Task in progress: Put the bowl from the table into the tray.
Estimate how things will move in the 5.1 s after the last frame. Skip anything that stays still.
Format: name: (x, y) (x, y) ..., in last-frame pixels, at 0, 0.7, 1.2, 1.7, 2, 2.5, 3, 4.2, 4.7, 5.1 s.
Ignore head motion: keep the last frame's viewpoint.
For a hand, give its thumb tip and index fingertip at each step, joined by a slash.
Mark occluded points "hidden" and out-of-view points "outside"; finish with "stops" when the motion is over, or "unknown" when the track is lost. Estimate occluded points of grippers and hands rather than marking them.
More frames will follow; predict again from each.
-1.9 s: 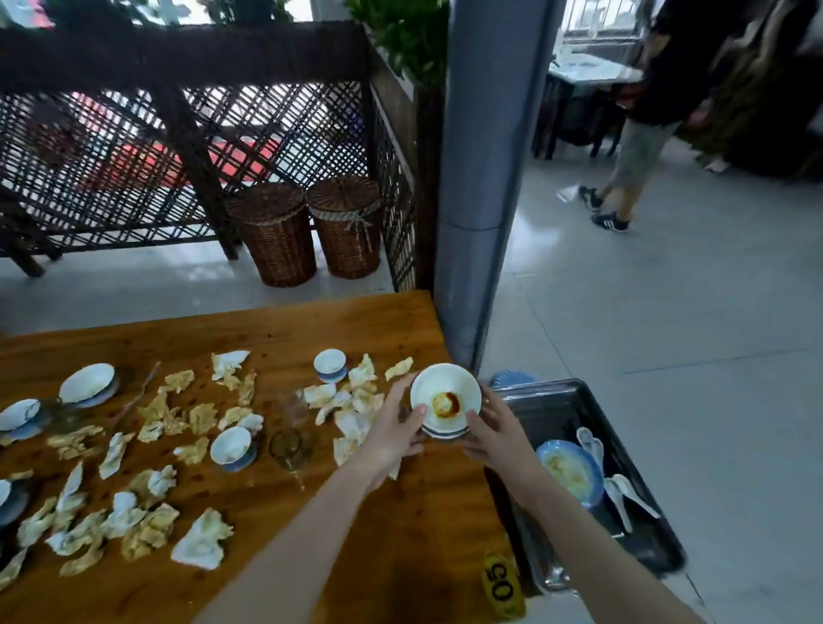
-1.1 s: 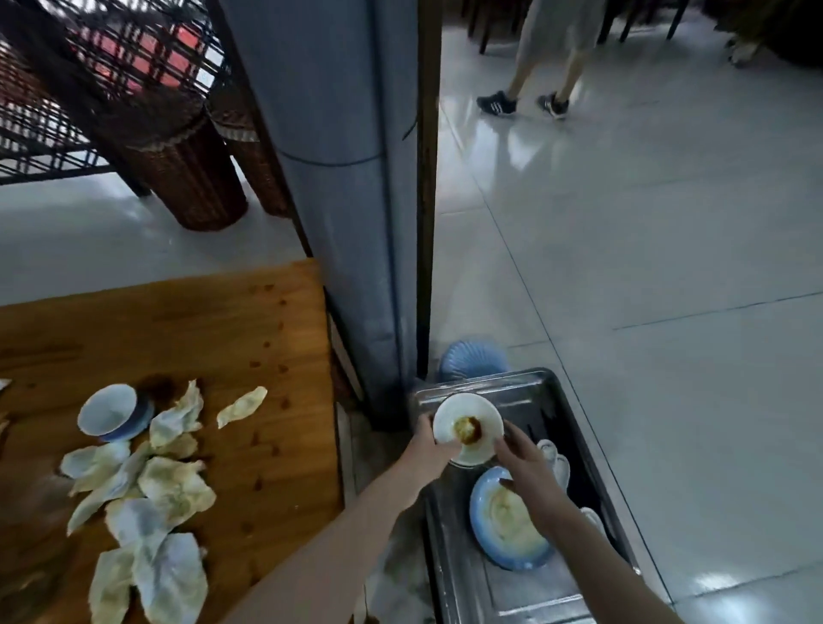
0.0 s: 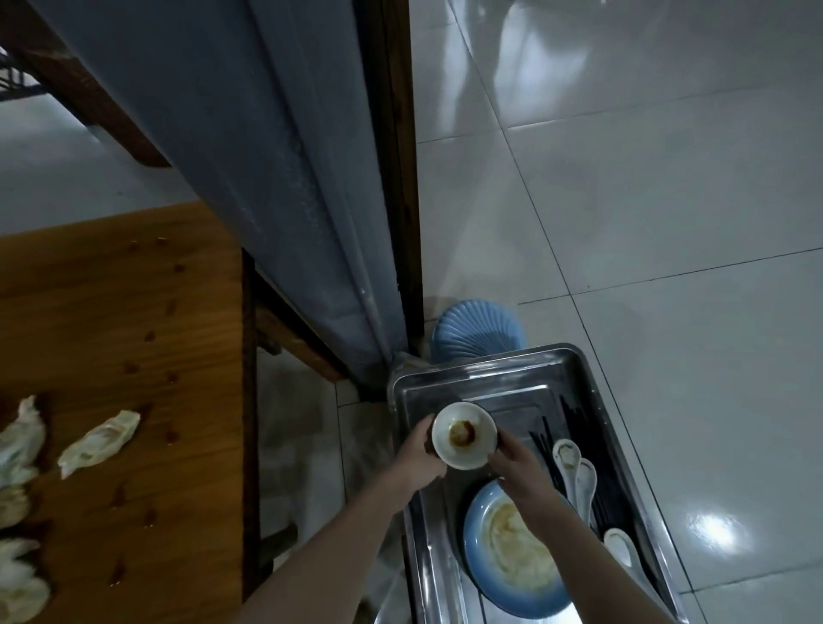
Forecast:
left hand: (440, 476)/(438, 416) (331, 588)/(335, 495) unknown
right hand: (482, 455)/(477, 429) outside/(458, 555) unknown

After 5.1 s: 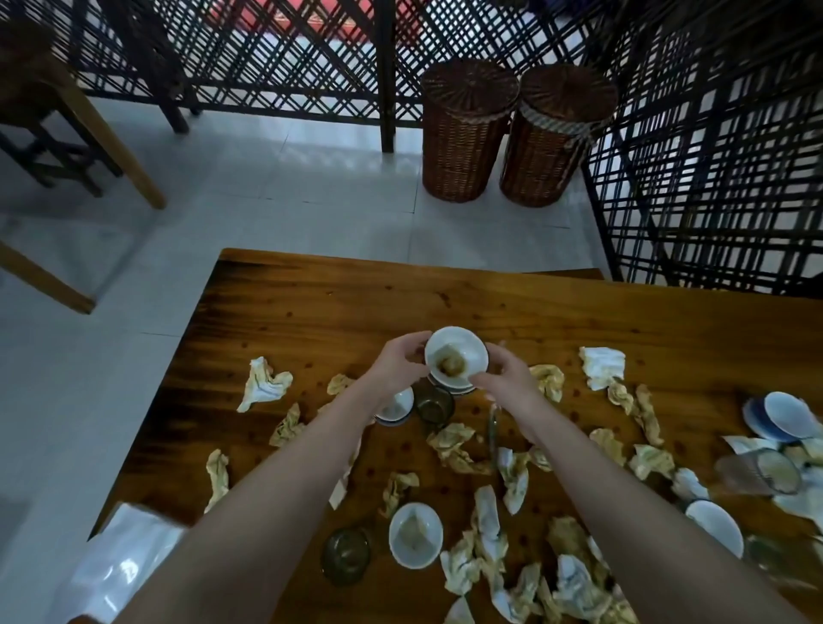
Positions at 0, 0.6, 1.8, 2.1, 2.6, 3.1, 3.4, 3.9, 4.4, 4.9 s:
white bowl with brown residue: (455, 356) (458, 359) (597, 411) (743, 492) outside outside outside outside outside outside
white bowl with blue outside: (455, 385) (456, 385) (593, 454) (742, 552) outside outside outside outside outside outside
left hand: (430, 370)/(430, 334) (437, 367)/(436, 334) (585, 435)/(578, 370) (751, 528)/(731, 446) outside outside outside outside outside outside
right hand: (468, 373)/(480, 343) (458, 381)/(480, 349) (612, 449)/(637, 412) (787, 552)/(818, 497) outside outside outside outside outside outside

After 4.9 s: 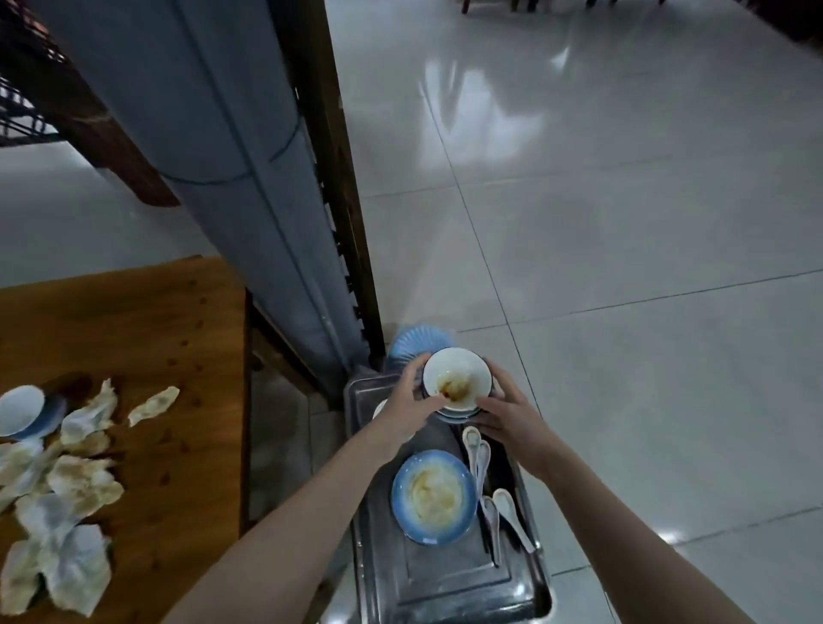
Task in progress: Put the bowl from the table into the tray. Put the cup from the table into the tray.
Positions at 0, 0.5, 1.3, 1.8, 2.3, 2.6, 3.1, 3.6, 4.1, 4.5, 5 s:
white bowl with brown residue: (457, 380) (455, 394) (452, 410) (455, 418) stops
left hand: (444, 400)/(432, 358) (450, 409)/(435, 390) (440, 426)/(430, 402) (439, 442)/(423, 413) (413, 428)/(399, 396) (343, 451)/(328, 405) outside/(7, 610) outside outside outside outside
right hand: (473, 403)/(470, 361) (468, 415)/(464, 379) (458, 426)/(459, 394) (472, 440)/(475, 411) (476, 428)/(472, 397) (445, 437)/(442, 397) (222, 572)/(229, 500) outside outside outside outside

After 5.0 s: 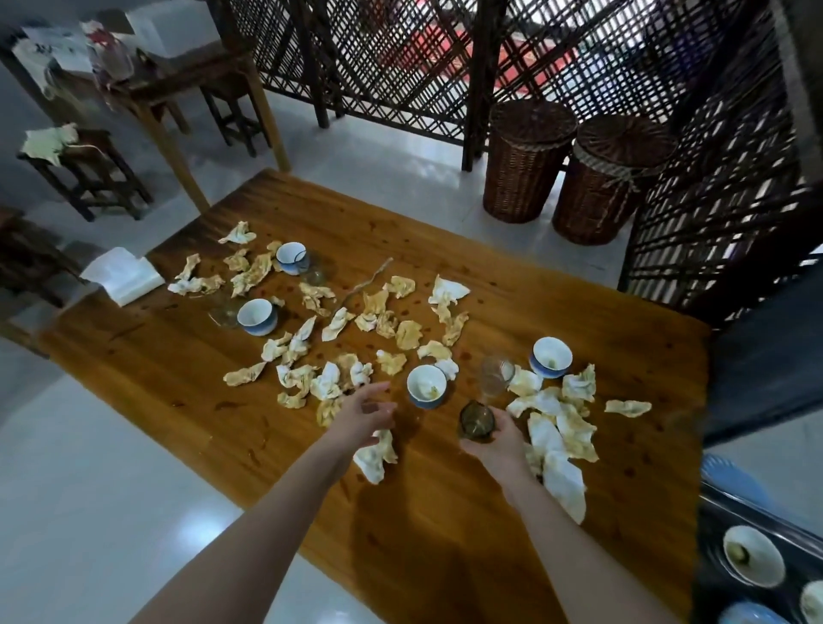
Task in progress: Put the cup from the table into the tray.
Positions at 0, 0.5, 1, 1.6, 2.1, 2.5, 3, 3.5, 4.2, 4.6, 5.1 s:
dark tinted glass cup: (477, 422) (458, 379) (345, 323) (277, 293) (306, 305) (332, 333) (426, 469) outside outside outside outside
dark tinted glass cup: (225, 313) (225, 313) (225, 313) (224, 305) (231, 305) (247, 286) (351, 370) (485, 561) outside outside outside
left hand: (390, 411)/(392, 387) (373, 372)/(377, 352) (263, 317)/(272, 304) (204, 310)/(201, 281) (226, 309)/(225, 288) (248, 294)/(239, 268) (344, 399)/(349, 360) outside/(496, 586) outside outside outside
right hand: (459, 447)/(480, 412) (430, 395)/(452, 370) (310, 331)/(329, 309) (246, 299)/(259, 279) (273, 304)/(296, 291) (291, 332)/(320, 317) (376, 467)/(412, 457) outside outside outside outside

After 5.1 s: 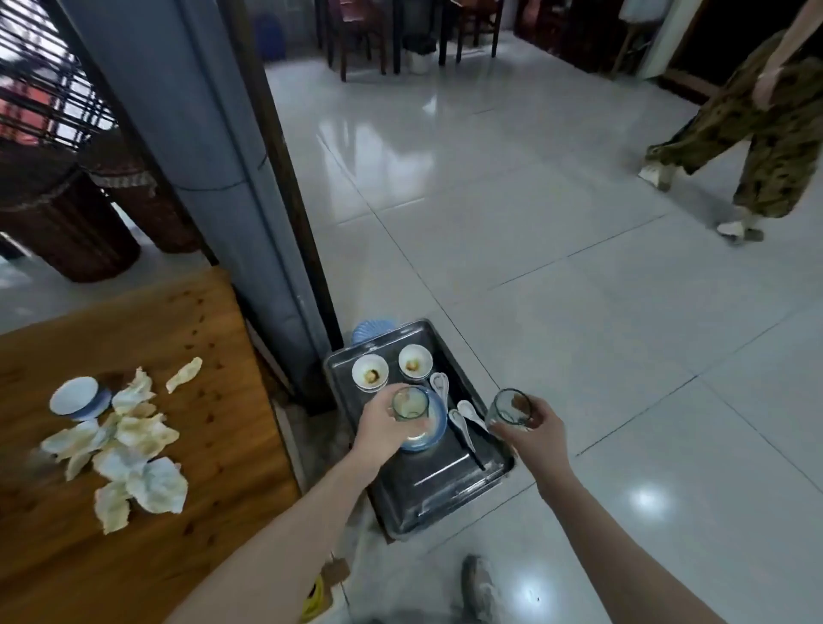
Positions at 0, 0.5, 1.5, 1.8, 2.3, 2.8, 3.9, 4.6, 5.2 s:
dark tinted glass cup: (511, 409) (496, 363) (487, 462) (485, 458) (492, 451) (489, 458) (481, 437) stops
dark tinted glass cup: (410, 405) (428, 401) (451, 473) (451, 469) (451, 469) (452, 467) (456, 443) (460, 442) hidden
left hand: (431, 429)/(417, 393) (449, 417)/(424, 392) (466, 485)/(451, 462) (467, 480)/(450, 458) (467, 479)/(450, 459) (469, 477)/(451, 456) (471, 454)/(453, 432) (452, 474)/(429, 447) (324, 557)/(292, 518)
right hand: (489, 424)/(509, 402) (485, 384)/(491, 360) (478, 479)/(483, 458) (480, 475)/(481, 450) (484, 467)/(488, 442) (482, 477)/(483, 452) (473, 452)/(479, 424) (497, 458)/(500, 430) (415, 481)/(406, 446)

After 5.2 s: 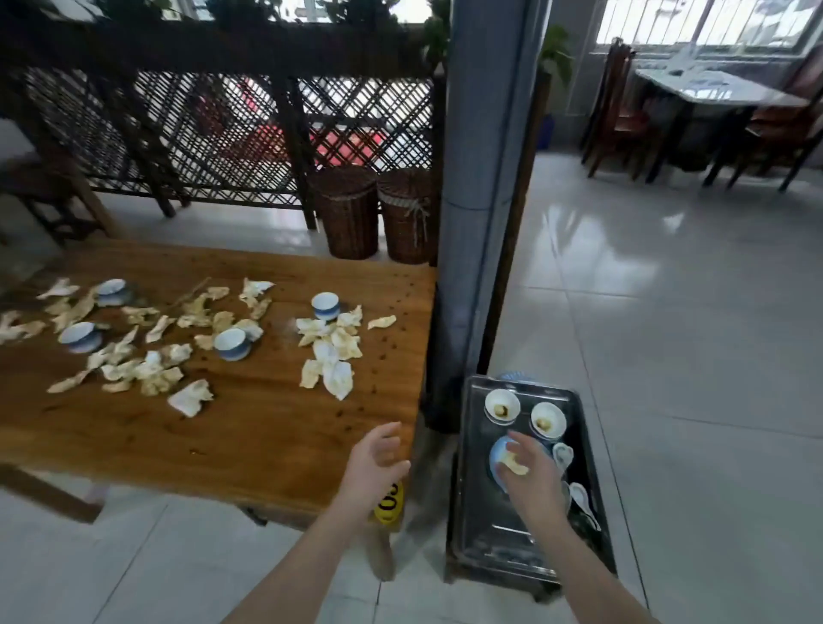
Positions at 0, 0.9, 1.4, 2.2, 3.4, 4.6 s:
clear glass cup: hidden (285, 330) (285, 330) (278, 323) (205, 291) (293, 314)
dark tinted glass cup: hidden hidden (109, 288) (109, 288) (109, 290) (216, 284)
left hand: (408, 465)/(401, 426) (159, 414)/(156, 381) (179, 330)/(179, 310) (192, 316)/(194, 297) (111, 296)/(100, 283) (216, 294)/(215, 276)
right hand: (498, 468)/(505, 438) (288, 370)/(297, 340) (274, 327)/(286, 309) (250, 319)/(266, 304) (161, 283)/(186, 273) (242, 306)/(271, 291)

